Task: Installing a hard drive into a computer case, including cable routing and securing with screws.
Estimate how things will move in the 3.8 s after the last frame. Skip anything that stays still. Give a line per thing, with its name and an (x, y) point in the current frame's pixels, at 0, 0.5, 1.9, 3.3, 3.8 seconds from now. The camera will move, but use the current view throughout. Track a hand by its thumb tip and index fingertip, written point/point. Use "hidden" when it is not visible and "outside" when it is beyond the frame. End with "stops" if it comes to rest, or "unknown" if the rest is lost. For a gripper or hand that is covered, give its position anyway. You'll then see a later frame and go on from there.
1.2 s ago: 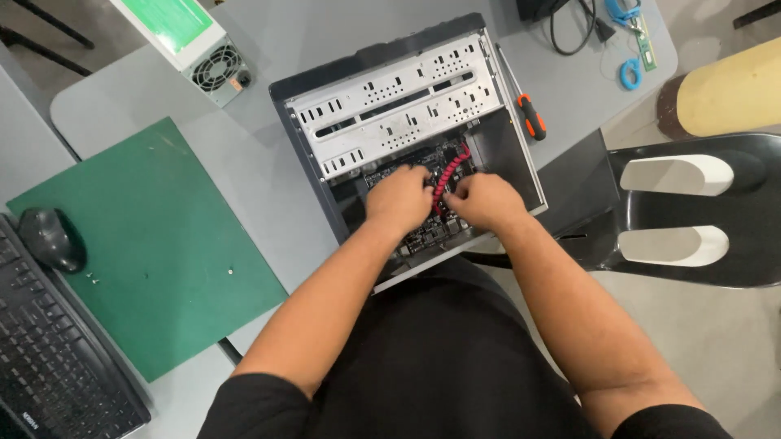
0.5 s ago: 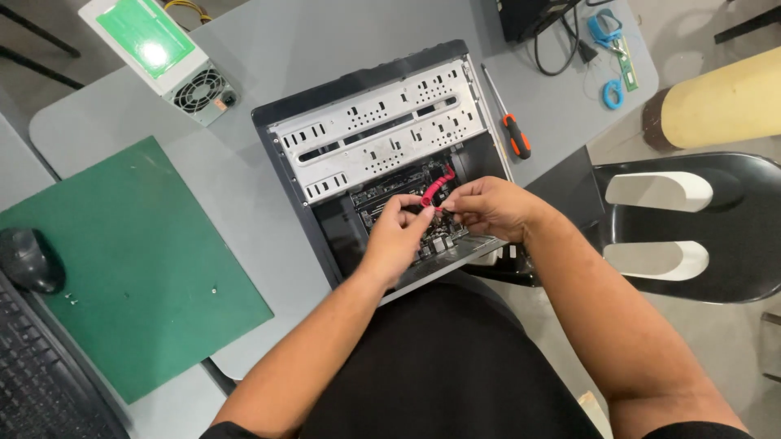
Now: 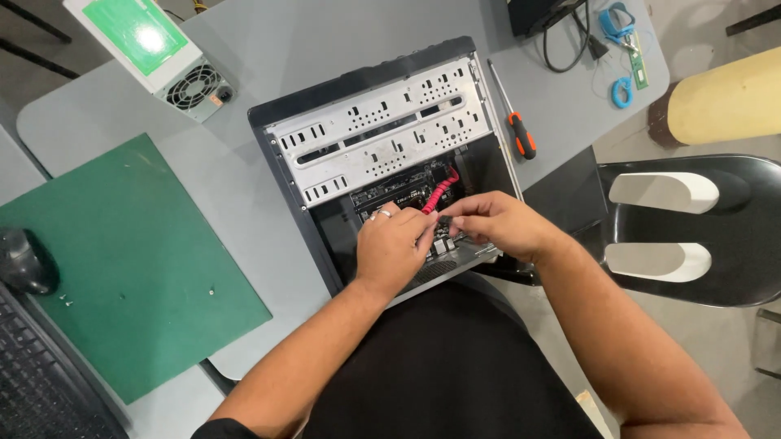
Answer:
left hand: (432, 225)/(430, 228) (434, 225)/(430, 228) (465, 188)/(465, 186) (411, 185)/(407, 184) (417, 182)/(414, 183)
right hand: (454, 224)/(443, 218) (445, 228)/(438, 214) (470, 201)/(470, 199) (468, 179)/(469, 179) (466, 183)/(465, 186)

